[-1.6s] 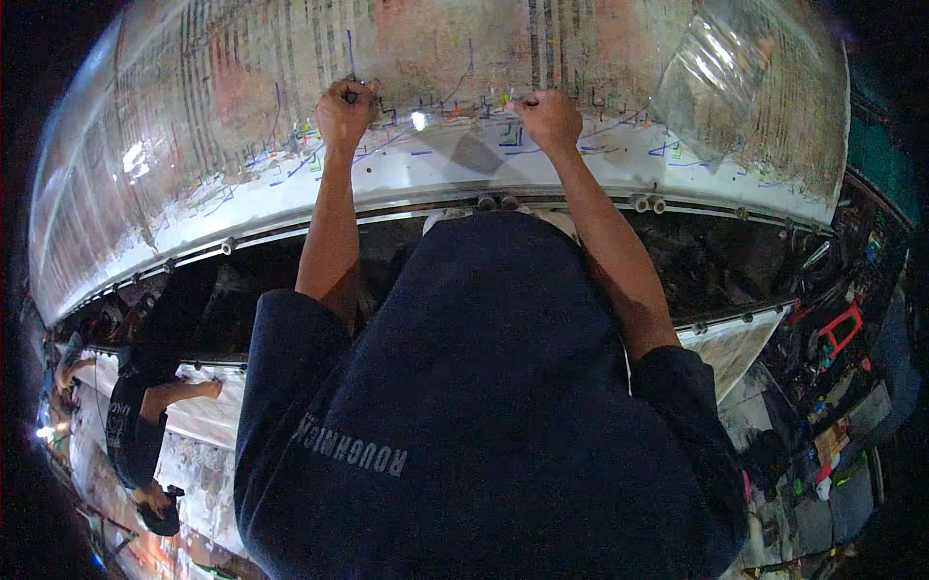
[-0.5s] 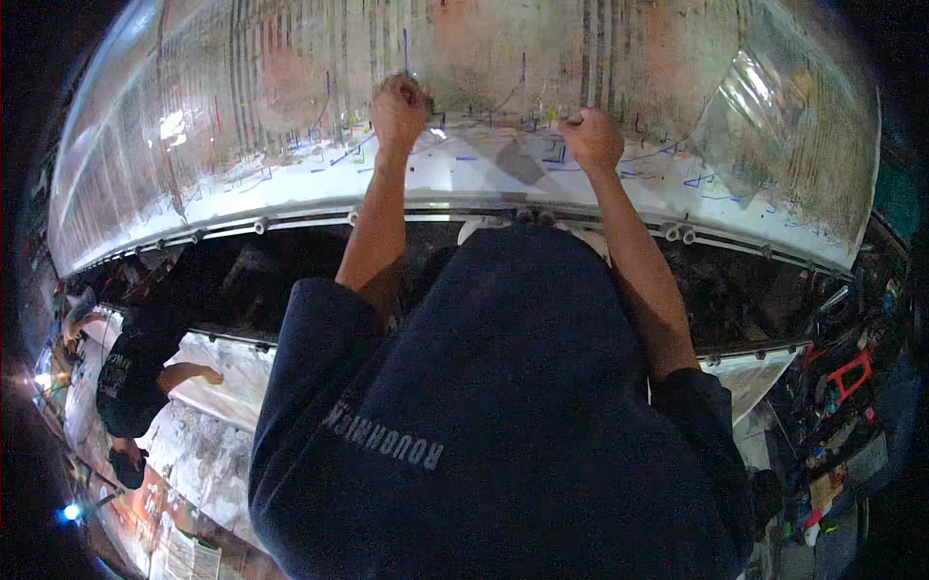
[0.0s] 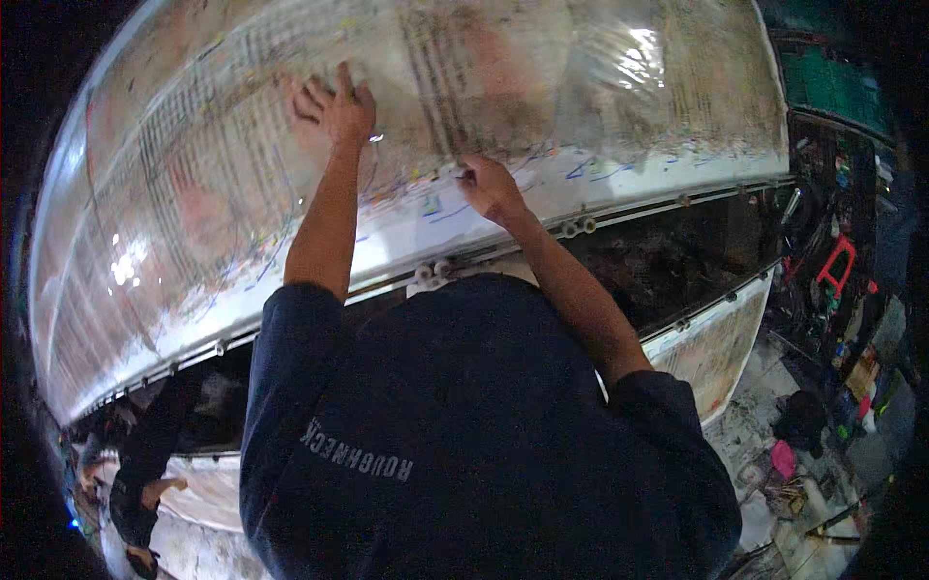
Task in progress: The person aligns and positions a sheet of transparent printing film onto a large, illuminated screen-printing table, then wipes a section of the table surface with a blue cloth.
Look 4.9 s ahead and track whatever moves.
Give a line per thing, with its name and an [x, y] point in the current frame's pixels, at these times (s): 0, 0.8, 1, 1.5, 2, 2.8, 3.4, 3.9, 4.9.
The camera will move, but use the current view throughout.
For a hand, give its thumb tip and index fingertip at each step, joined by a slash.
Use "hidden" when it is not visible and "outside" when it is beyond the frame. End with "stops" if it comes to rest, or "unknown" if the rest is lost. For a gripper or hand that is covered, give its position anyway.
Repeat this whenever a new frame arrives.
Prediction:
stack of transparent film sheets: [621, 70] [623, 70] [627, 66] [639, 66] [644, 67] [637, 78] [643, 81] [632, 71] [635, 66]
left hand: [364, 86]/[344, 65] [564, 111]/[538, 89] [571, 122]/[556, 90] [574, 118]/[571, 108] [591, 143]/[594, 141] [606, 147]/[604, 147] [609, 145]/[604, 141] [591, 133]/[574, 102] [551, 39]/outside
right hand: [464, 180]/[465, 168] [623, 149]/[635, 141] [620, 157]/[638, 142] [631, 146]/[646, 130] [587, 93]/[592, 97] [581, 105]/[581, 103] [598, 135]/[589, 96] [599, 117]/[590, 106] [587, 129]/[569, 118]

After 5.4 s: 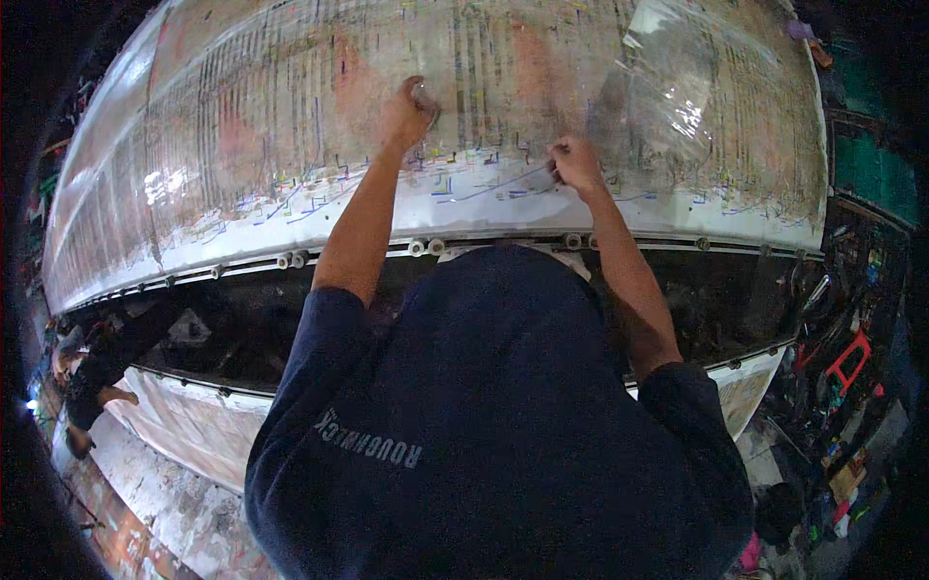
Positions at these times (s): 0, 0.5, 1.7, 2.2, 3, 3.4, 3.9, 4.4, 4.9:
stack of transparent film sheets: [662, 87] [662, 87] [662, 87] [662, 87] [662, 87] [695, 98] [676, 84] [771, 128] [809, 179]
single transparent film sheet: [501, 84] [535, 91] [531, 98] [535, 102] [575, 72] [575, 72] [575, 72] [575, 72] hidden
left hand: [440, 105]/[430, 82] [468, 86]/[462, 85] [464, 91]/[457, 92] [469, 93]/[457, 93] [543, 111]/[523, 82] [534, 110]/[529, 83] [540, 102]/[535, 78] [539, 106]/[518, 79] [747, 200]/[744, 172]
right hand: [553, 149]/[555, 154] [595, 150]/[598, 150] [589, 163]/[598, 161] [590, 159]/[600, 152] [670, 183]/[688, 184] [644, 162]/[677, 167] [653, 159]/[678, 166] [776, 162]/[775, 149] [794, 210]/[793, 198]

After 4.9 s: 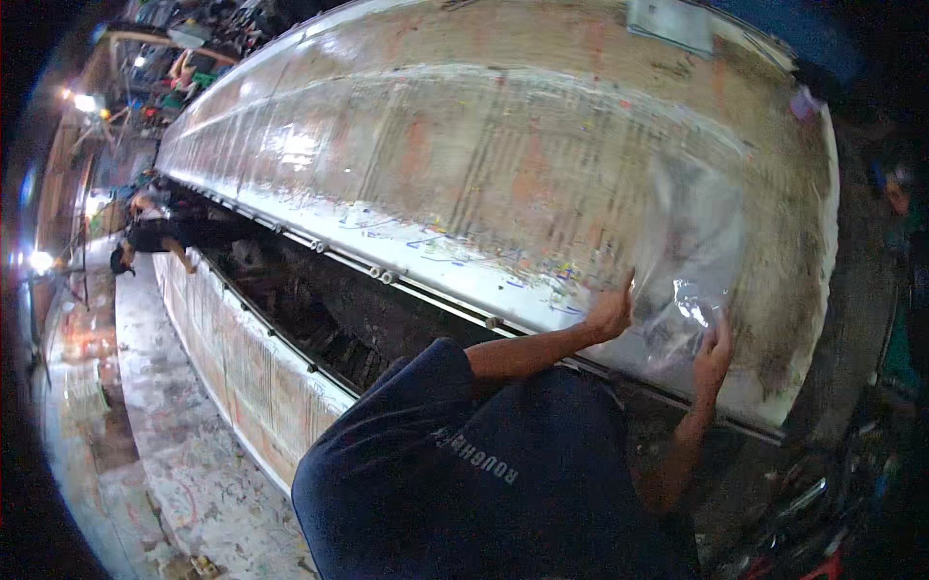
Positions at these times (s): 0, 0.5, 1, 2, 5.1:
stack of transparent film sheets: [685, 261] [734, 266] [739, 260] [732, 263] [724, 260]
left hand: [628, 305]/[629, 268] [651, 312]/[657, 286] [656, 334]/[672, 300] [657, 323]/[665, 300] [493, 20]/outside
right hand: [705, 328]/[714, 315] [721, 327]/[737, 326] [668, 290]/[678, 300] [675, 288]/[681, 292] [632, 117]/[625, 100]

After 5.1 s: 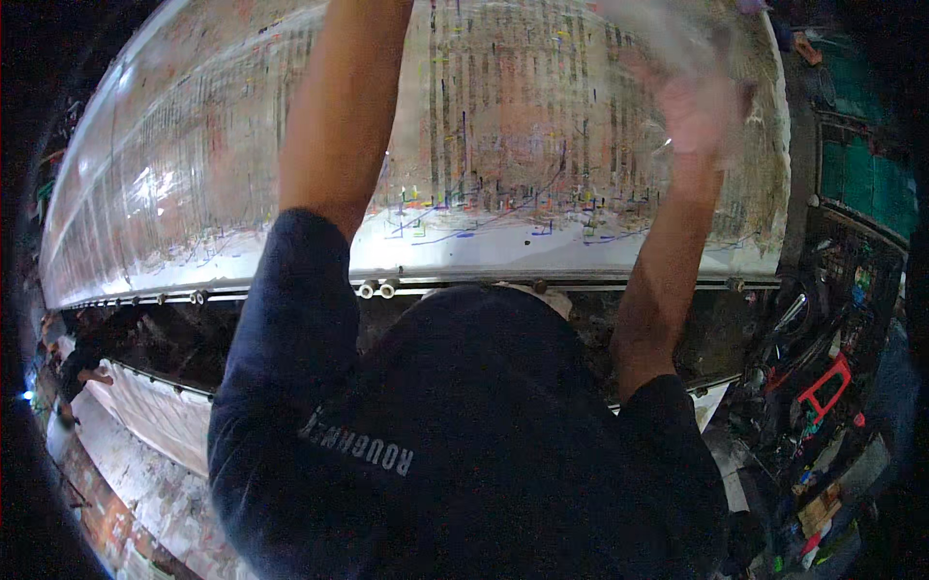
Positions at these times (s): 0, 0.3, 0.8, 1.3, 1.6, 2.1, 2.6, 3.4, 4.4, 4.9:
single transparent film sheet: [639, 58] [466, 110] [484, 128] [494, 127] [501, 131] [506, 131] [534, 129] [724, 156] [671, 158] [658, 163]
right hand: [721, 68]/[686, 34] [535, 168]/[538, 167] [543, 191]/[554, 186] [539, 192]/[550, 189] [539, 193]/[549, 192] [540, 194]/[551, 192] [547, 188]/[558, 180] [708, 197]/[731, 190] [662, 193]/[660, 194] [650, 213]/[655, 210]

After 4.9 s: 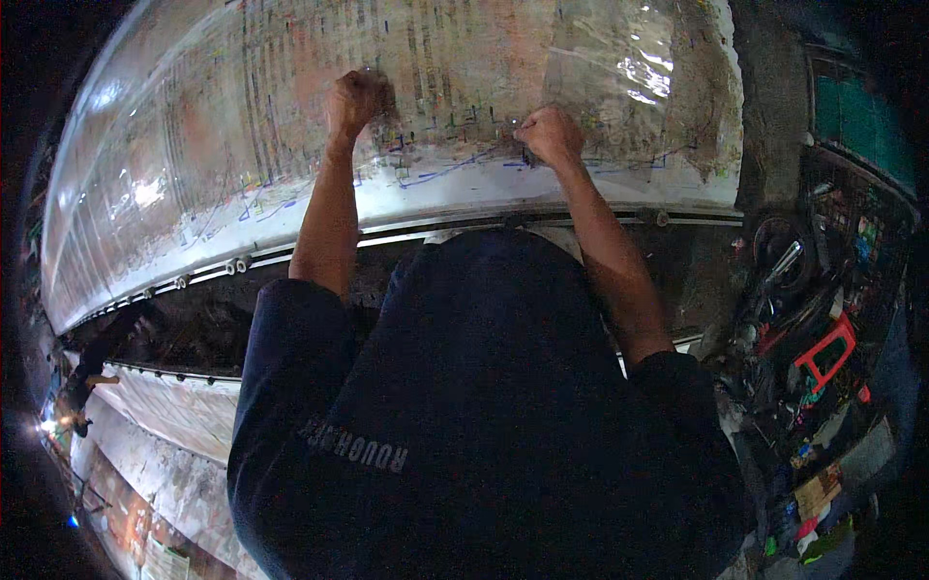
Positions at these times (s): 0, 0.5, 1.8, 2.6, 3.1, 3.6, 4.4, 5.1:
stack of transparent film sheets: [613, 65] [613, 65] [613, 65] [613, 65] [613, 65] [572, 45] [391, 400] [491, 408]
single transparent film sheet: [453, 70] [460, 71] [455, 38] [494, 15] [494, 15] hidden hidden hidden
left hand: [387, 79]/[378, 83] [398, 82]/[383, 87] [460, 33]/[446, 7] outside [531, 130]/[513, 94] [510, 109]/[507, 90] [444, 397]/[415, 409] [537, 385]/[534, 390]
right hand: [521, 137]/[532, 133] [529, 142]/[539, 138] [526, 146]/[537, 137] [522, 146]/[533, 137] [633, 152]/[662, 154] [615, 148]/[634, 134] [473, 342]/[432, 341] [492, 379]/[478, 383]

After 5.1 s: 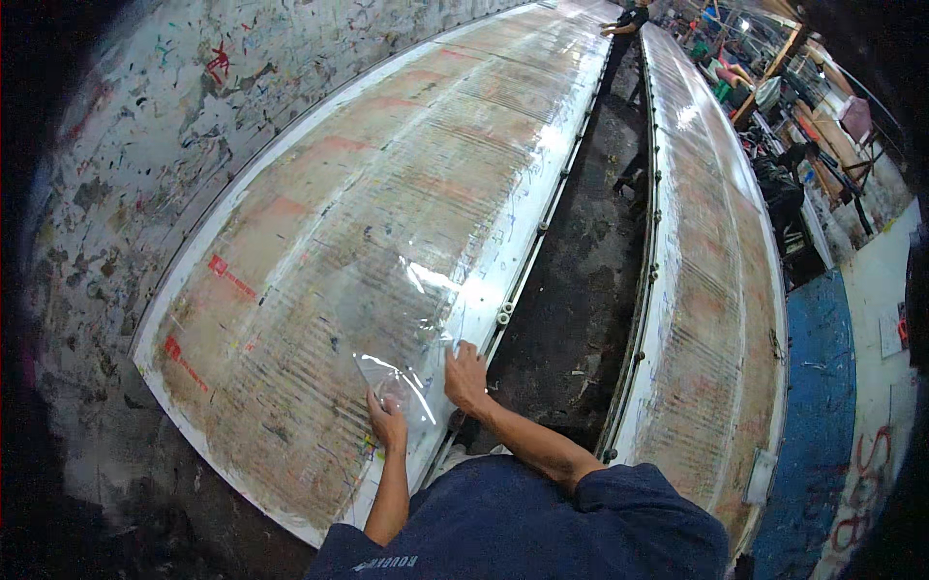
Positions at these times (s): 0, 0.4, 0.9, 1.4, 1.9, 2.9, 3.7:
stack of transparent film sheets: [399, 341] [408, 330] [410, 328] [405, 328] [414, 328] [412, 328] [403, 338]
left hand: [385, 399]/[369, 389] [362, 393]/[384, 392] [371, 388]/[389, 390] [378, 388]/[389, 391] [367, 384]/[391, 391] [380, 385]/[390, 390] [370, 383]/[368, 387]
right hand: [445, 366]/[448, 351] [383, 407]/[405, 397] [392, 406]/[411, 399] [391, 397]/[407, 396] [378, 397]/[406, 395] [387, 394]/[400, 394] [481, 290]/[487, 289]

